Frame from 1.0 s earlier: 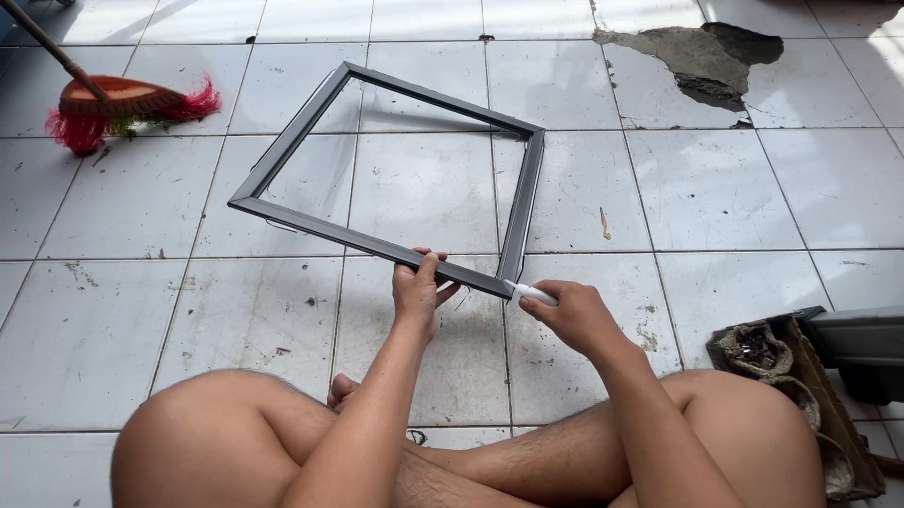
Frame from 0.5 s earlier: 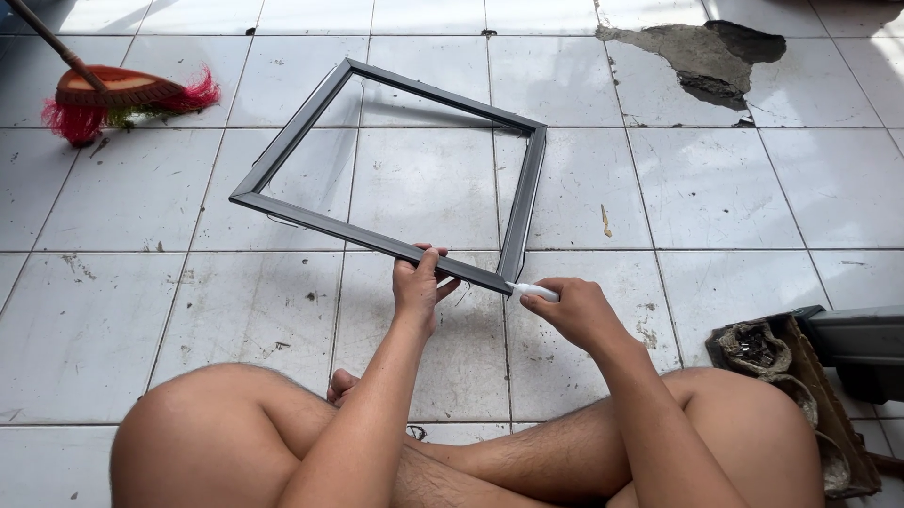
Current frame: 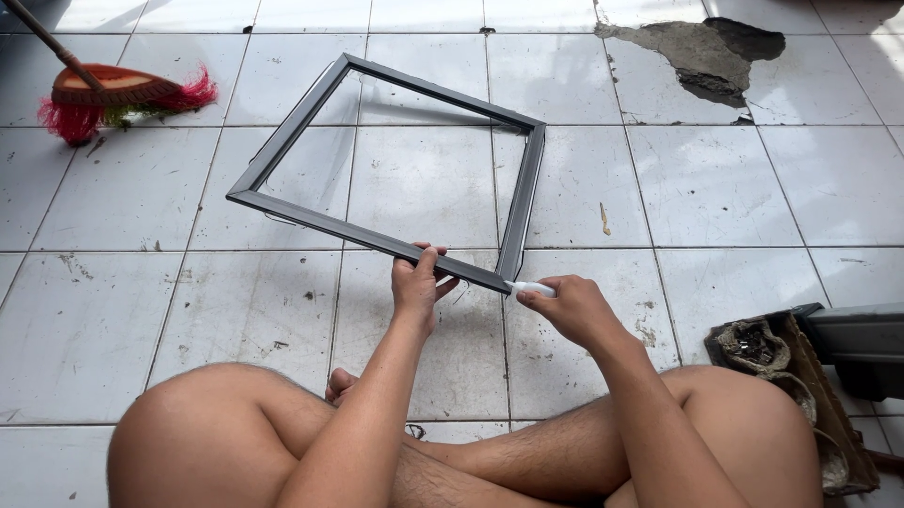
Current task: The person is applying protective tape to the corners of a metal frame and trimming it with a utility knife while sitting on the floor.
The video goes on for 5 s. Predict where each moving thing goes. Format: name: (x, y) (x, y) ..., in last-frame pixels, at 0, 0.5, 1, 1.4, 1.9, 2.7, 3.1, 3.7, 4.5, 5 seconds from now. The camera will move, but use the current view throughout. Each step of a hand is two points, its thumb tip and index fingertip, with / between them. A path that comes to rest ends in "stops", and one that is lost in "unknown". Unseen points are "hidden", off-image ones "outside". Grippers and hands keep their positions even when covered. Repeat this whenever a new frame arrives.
gray rectangular metal frame: (403, 169) (402, 169) (405, 180) (407, 179) (430, 184) (414, 153) (410, 172) (386, 191) (389, 195) (389, 179)
small white glue bottle: (538, 289) (540, 290) (580, 263) (613, 272) (601, 274) stops
brown octagonal board: hidden hidden hidden hidden hidden hidden hidden hidden (470, 388) (411, 359)
left hand: (440, 251)/(427, 247) (439, 251)/(427, 247) (438, 251)/(425, 248) (438, 252)/(426, 248) (451, 254)/(441, 250) (412, 211)/(408, 199) (405, 239)/(405, 235) (424, 255)/(409, 261) (409, 254)/(398, 258) (389, 217)/(392, 226)
right hand: (521, 299)/(530, 294) (523, 300)/(532, 297) (559, 256)/(560, 262) (599, 282)/(608, 268) (515, 284)/(541, 284) (521, 275)/(504, 319) (387, 352)/(392, 312) (533, 391)/(573, 402) (465, 388)/(503, 342) (430, 376)/(447, 295)

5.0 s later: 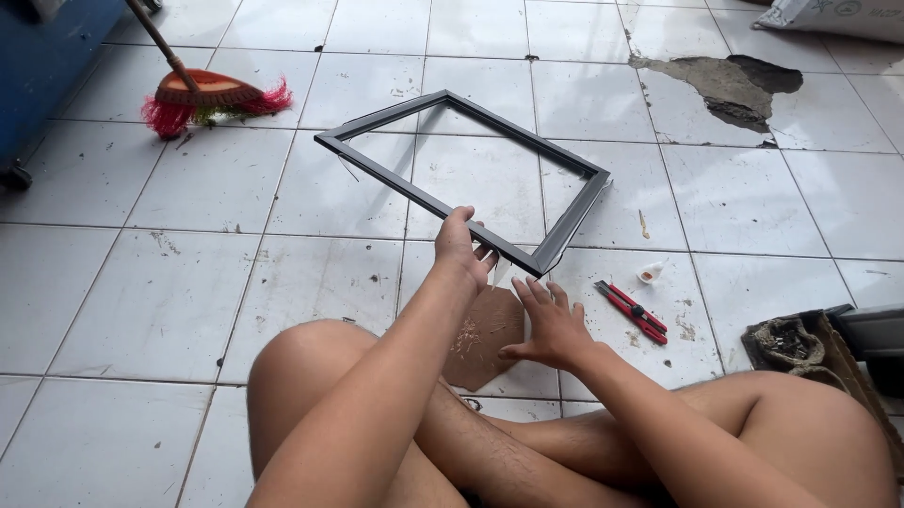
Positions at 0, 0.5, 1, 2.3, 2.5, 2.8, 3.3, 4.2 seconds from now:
gray rectangular metal frame: (470, 175) (468, 152) (464, 151) (463, 145) (462, 146) (452, 135) (458, 146) (456, 144)
brown octagonal board: (480, 339) (492, 323) (507, 295) (491, 313) (494, 325) (503, 267) (494, 286) (494, 332)
left hand: (473, 207)/(465, 218) (443, 179)/(447, 182) (439, 181)/(444, 183) (446, 174)/(448, 179) (441, 175)/(444, 180) (424, 164)/(428, 166) (434, 172)/(436, 178) (437, 172)/(440, 176)
right hand: (499, 354)/(514, 282) (528, 313)/(520, 293) (547, 316)/(530, 311) (487, 318)/(477, 291) (494, 321)/(513, 269) (511, 284)/(502, 283) (479, 276)/(508, 251) (477, 326)/(466, 316)

